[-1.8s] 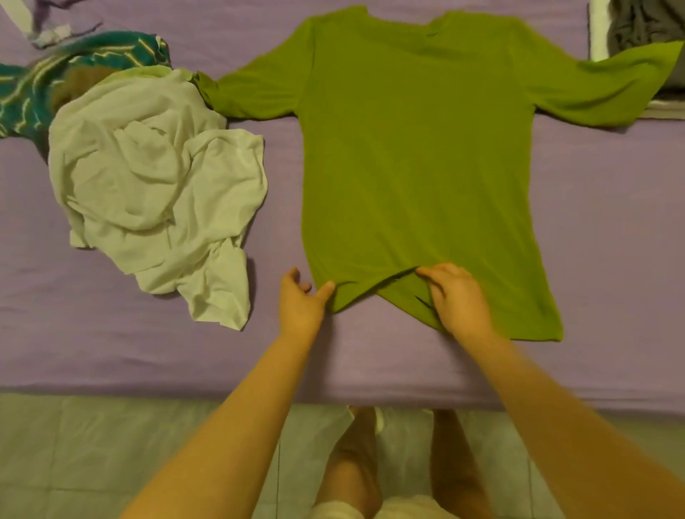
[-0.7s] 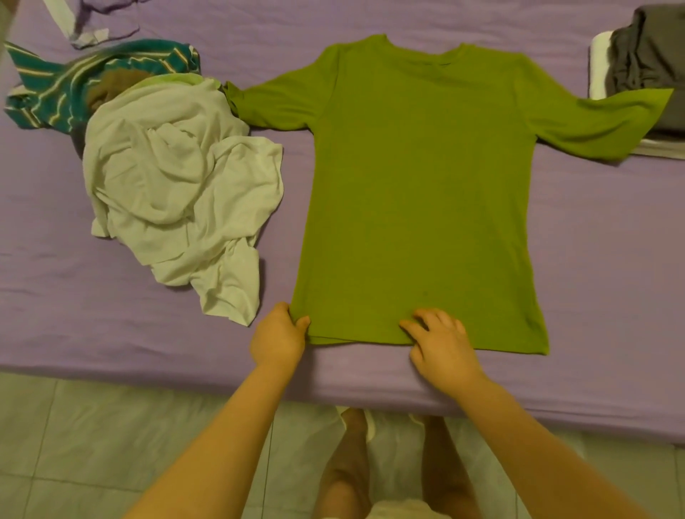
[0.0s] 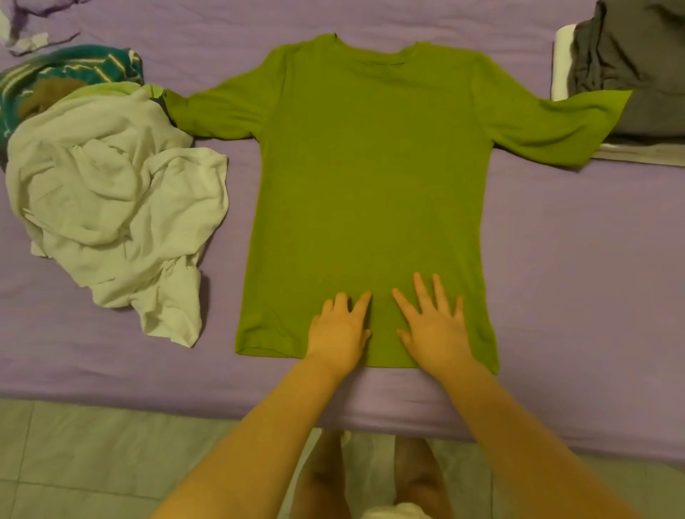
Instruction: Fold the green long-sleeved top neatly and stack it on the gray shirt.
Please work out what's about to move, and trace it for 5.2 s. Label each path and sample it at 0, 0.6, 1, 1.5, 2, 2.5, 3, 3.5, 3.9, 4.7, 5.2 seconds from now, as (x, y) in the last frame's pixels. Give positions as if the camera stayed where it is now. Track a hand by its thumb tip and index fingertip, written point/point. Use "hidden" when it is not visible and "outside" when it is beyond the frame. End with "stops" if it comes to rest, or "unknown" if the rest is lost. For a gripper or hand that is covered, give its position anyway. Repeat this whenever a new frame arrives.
green long-sleeved top: (371, 203) (376, 195) (369, 197) (367, 175) (371, 140) (390, 175) (379, 179) (358, 190) (363, 165) (354, 141) (367, 156)
left hand: (368, 327)/(365, 288) (433, 269)/(422, 246) (456, 198)/(457, 168) (508, 151)/(497, 124) (439, 61)/(472, 84) (435, 71)/(426, 78) (399, 122)/(386, 90) (315, 135)/(311, 105) (212, 92)/(218, 64) (257, 32)/(261, 49) (248, 97)/(263, 82)
right hand: (396, 326)/(397, 282) (448, 234)/(447, 209) (478, 190)/(484, 161) (576, 108)/(586, 72) (477, 60)/(473, 63) (497, 101)/(492, 97) (405, 143)/(407, 111) (327, 136)/(334, 102) (266, 136)/(265, 108) (297, 74)/(289, 77) (303, 104)/(303, 78)

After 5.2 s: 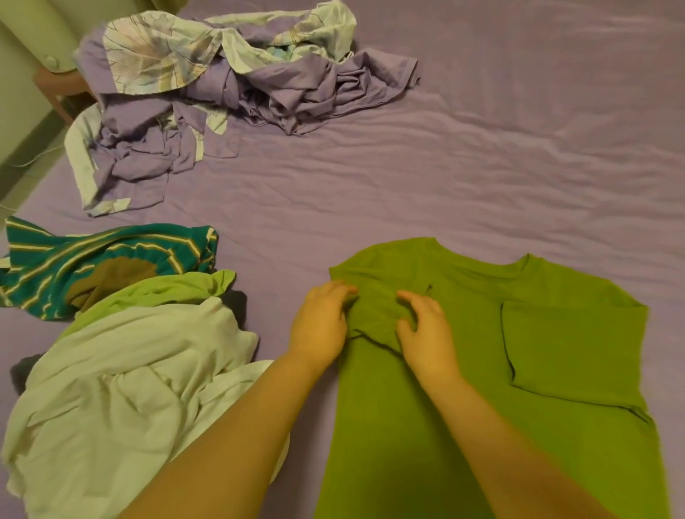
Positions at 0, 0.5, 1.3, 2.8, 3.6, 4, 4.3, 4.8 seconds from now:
green long-sleeved top: (492, 417) (464, 440) (491, 484) (495, 406) (488, 353) (473, 352) (467, 342) (464, 344)
left hand: (336, 307)/(353, 287) (391, 346)/(381, 293) outside (433, 338)/(423, 330) (445, 258)/(441, 235) (539, 340)/(517, 312) (569, 340)/(546, 301) (551, 339)/(534, 306)
right hand: (400, 321)/(400, 289) (436, 362)/(439, 314) outside (549, 363)/(555, 348) (558, 287)/(582, 266) (572, 333)/(595, 307) (625, 290)/(619, 270) (565, 318)/(558, 309)

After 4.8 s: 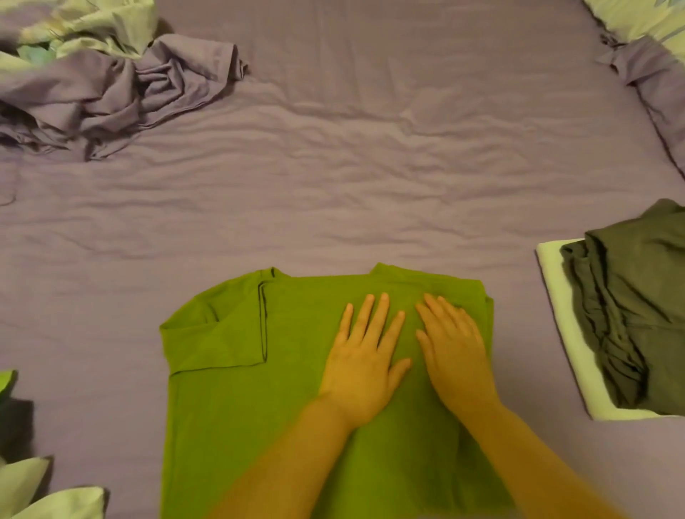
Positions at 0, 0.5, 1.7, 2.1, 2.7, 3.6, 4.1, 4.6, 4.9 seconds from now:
green long-sleeved top: (321, 385) (343, 398) (319, 449) (401, 432) (448, 402) (457, 422) outside outside outside
left hand: (406, 360)/(393, 319) (298, 425)/(297, 381) (165, 336)/(231, 331) (282, 317)/(337, 313) outside/(484, 446) (399, 374)/(391, 367) (540, 327)/(550, 311) outside outside/(634, 270)
right hand: (418, 332)/(417, 317) (298, 380)/(302, 351) (206, 381)/(214, 326) (352, 367)/(333, 313) (461, 325)/(481, 280) (464, 386)/(465, 369) (680, 328)/(665, 292) outside outside

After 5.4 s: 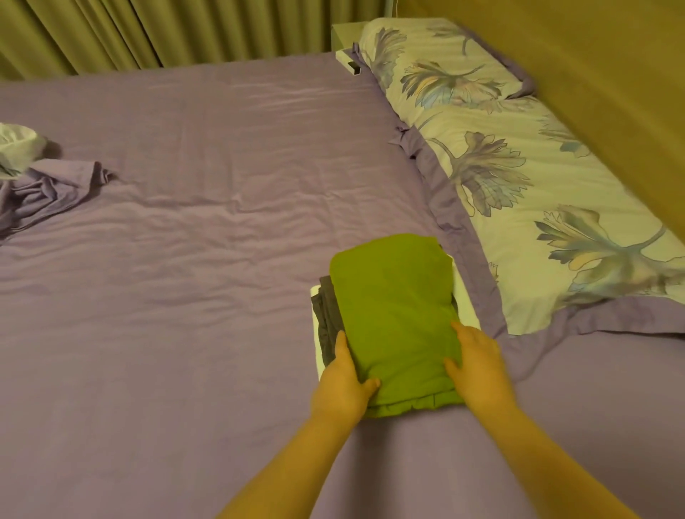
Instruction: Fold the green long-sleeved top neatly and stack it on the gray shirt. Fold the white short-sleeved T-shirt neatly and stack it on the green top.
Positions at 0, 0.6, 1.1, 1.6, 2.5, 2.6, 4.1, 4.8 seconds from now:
green long-sleeved top: (400, 323) outside stops
left hand: (378, 375)/(340, 326) outside/(318, 490) outside unknown
right hand: (447, 355)/(452, 320) (367, 510)/(364, 460) outside unknown

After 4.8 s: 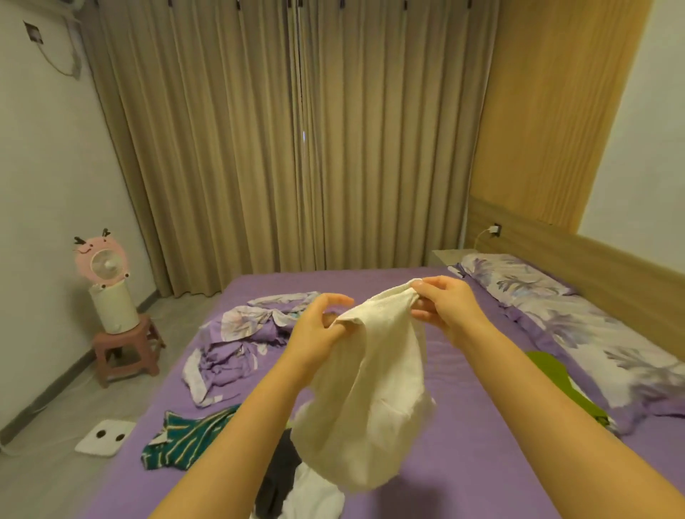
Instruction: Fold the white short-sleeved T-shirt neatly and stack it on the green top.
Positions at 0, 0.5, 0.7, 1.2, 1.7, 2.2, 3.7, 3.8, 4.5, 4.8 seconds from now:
white V-neck T-shirt: (366, 396) (432, 425) (465, 413) (528, 410) (523, 411) (488, 384) (416, 369) (427, 365) (476, 362) (481, 368)
left hand: (350, 320)/(354, 305) (434, 305)/(446, 309) (484, 286)/(465, 312) (502, 325)/(483, 335) (519, 316)/(513, 300) (516, 293)/(507, 282) (386, 300)/(400, 284) (391, 301)/(400, 282) (482, 270)/(470, 270) (483, 281)/(478, 284)
right hand: (411, 284)/(409, 285) (464, 356)/(460, 333) (514, 329)/(505, 327) (573, 300)/(566, 307) (583, 284)/(581, 294) (524, 275)/(503, 270) (474, 268)/(465, 271) (485, 263)/(476, 266) (473, 287)/(467, 273) (493, 279)/(488, 280)

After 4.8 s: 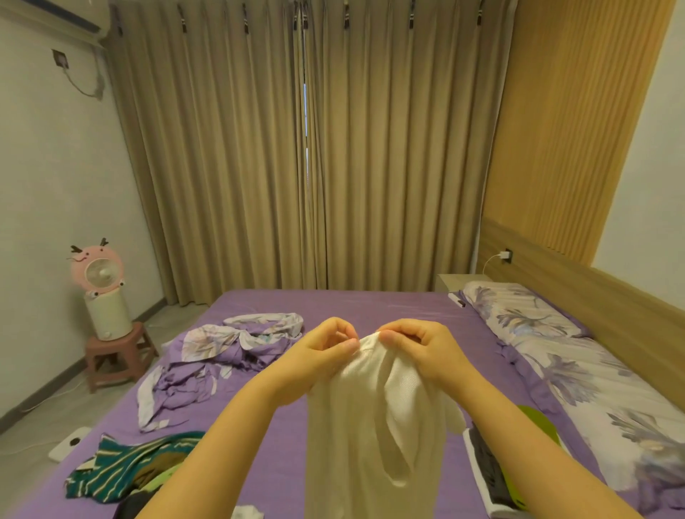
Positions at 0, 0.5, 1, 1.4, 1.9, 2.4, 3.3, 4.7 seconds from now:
white V-neck T-shirt: (375, 444) (386, 472) (394, 487) (401, 492) outside outside outside outside
left hand: (359, 338)/(360, 341) (370, 361)/(357, 359) (286, 345)/(281, 344) (286, 340)/(283, 343) (304, 338)/(304, 349) (314, 470)/(310, 472) (313, 448)/(310, 459) (400, 465)/(404, 456)
right hand: (382, 334)/(374, 335) (388, 346)/(382, 351) (454, 403)/(444, 383) (486, 348)/(480, 349) (490, 352)/(485, 374) (425, 462)/(430, 473) (408, 460)/(412, 469) (445, 493)/(445, 491)

